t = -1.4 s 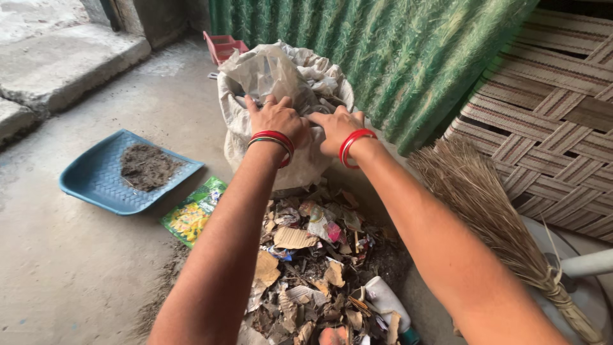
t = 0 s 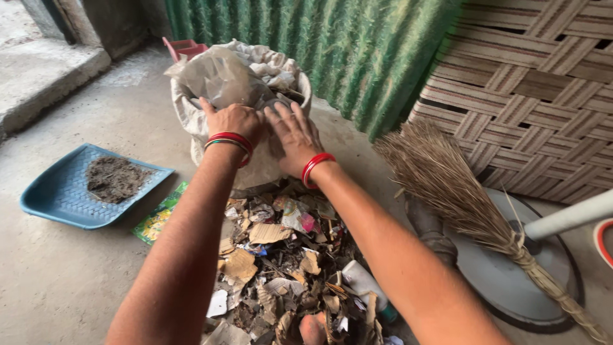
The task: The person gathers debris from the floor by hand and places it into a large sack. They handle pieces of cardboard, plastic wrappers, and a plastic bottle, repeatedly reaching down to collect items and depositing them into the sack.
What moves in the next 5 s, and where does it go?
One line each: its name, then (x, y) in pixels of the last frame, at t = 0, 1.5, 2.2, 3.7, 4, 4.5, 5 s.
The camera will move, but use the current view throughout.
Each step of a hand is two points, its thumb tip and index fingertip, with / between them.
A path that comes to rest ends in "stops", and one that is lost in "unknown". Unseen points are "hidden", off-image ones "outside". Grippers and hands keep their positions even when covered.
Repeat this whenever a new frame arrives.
corrugated cardboard piece with scraps: (269, 233) (269, 233) (269, 233) (277, 223) (284, 215) (299, 203) (302, 148)
left hand: (257, 113)/(250, 125) (286, 203)/(290, 190) (264, 230)/(267, 216) (269, 226)/(272, 225) (270, 220)/(272, 222) (281, 208)/(286, 204) (276, 147)/(283, 134)
right hand: (283, 157)/(268, 110) (357, 224)/(336, 190) (337, 239)/(316, 211) (301, 235)/(286, 212) (300, 229)/(288, 204) (301, 221)/(297, 191) (293, 171)/(300, 132)

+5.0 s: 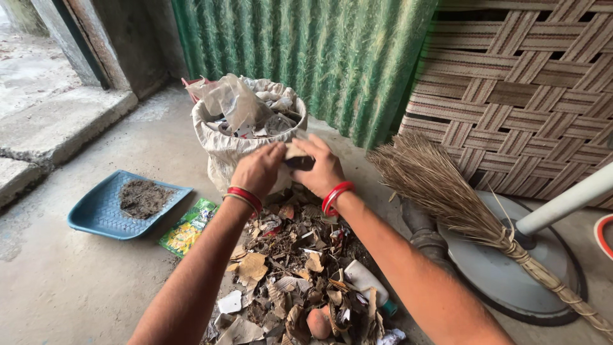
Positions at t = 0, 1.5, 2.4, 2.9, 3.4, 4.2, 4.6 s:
left hand: (276, 154)/(282, 143) (253, 137)/(250, 138) (265, 144)/(252, 135) (261, 140)/(255, 136) (262, 131)/(266, 127) (260, 133)/(258, 133) (257, 135)/(256, 135)
right hand: (292, 173)/(296, 140) (263, 126)/(260, 133) (289, 155)/(274, 131) (285, 144)/(277, 143) (279, 138)/(274, 137) (272, 146)/(265, 140) (273, 142)/(271, 138)

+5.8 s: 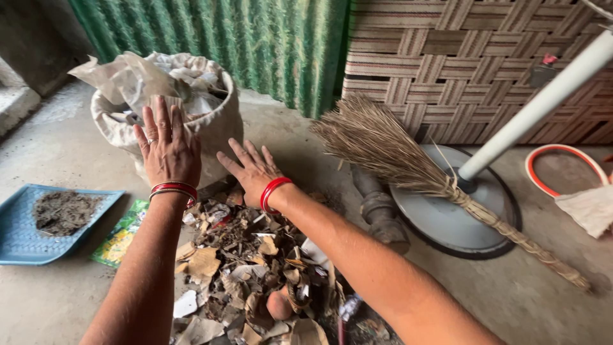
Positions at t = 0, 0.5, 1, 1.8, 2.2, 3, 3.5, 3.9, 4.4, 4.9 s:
left hand: (196, 136)/(174, 106) (257, 170)/(239, 135) (292, 187)/(280, 154) (262, 202)/(244, 170) (237, 212)/(219, 183) (261, 205)/(249, 181) (247, 210)/(237, 186) (245, 214)/(234, 189) stops
right hand: (243, 197)/(219, 154) (283, 185)/(258, 144) (305, 194)/(288, 152) (286, 205)/(271, 172) (276, 206)/(256, 180) (283, 220)/(284, 180) (271, 225)/(265, 182) (274, 222)/(265, 184) (275, 216)/(268, 183) (273, 204)/(265, 183)

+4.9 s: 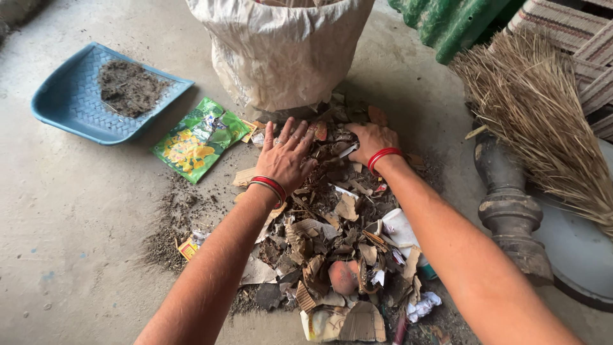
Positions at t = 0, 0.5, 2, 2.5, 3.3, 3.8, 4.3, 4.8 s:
handful of paper and leaf debris: (337, 144) (341, 136) outside outside outside outside stops
left hand: (316, 160)/(312, 128) (315, 163)/(312, 127) (318, 82)/(311, 8) (308, 94)/(303, 19) (299, 90)/(300, 19) (299, 101)/(304, 21) (305, 93)/(302, 24) (305, 81)/(306, 23)
right hand: (350, 157)/(349, 126) (363, 142)/(353, 124) outside outside outside outside outside outside

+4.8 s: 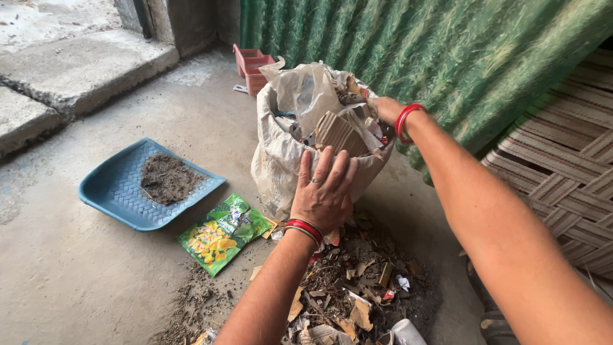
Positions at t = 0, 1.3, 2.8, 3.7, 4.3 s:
left hand: (346, 194)/(355, 158) (343, 201)/(356, 158) (335, 290)/(335, 237) (313, 321)/(311, 273) (339, 324)/(343, 271)
right hand: (363, 104)/(362, 119) (350, 143)/(360, 98) (408, 305)/(407, 268) (426, 327)/(423, 304) outside/(429, 341)

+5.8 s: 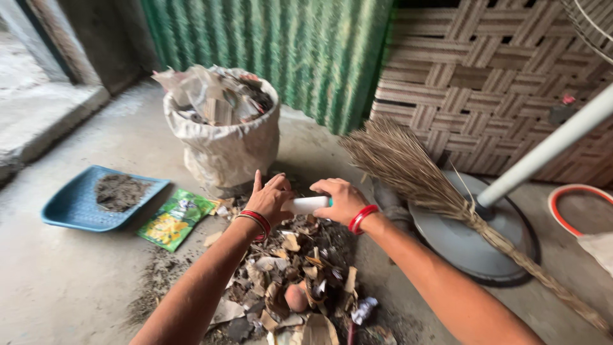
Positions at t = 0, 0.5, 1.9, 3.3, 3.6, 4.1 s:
white plastic bottle with teal cap: (308, 204) (265, 103) (198, 62) (215, 68) (213, 95) (213, 95)
left hand: (289, 217)/(294, 199) (242, 171)/(214, 119) (214, 127)/(174, 119) stops
right hand: (317, 212)/(314, 190) (284, 119)/(292, 99) (214, 57)/(202, 40) (232, 61)/(221, 46) (230, 90)/(219, 76) (235, 87)/(220, 74)

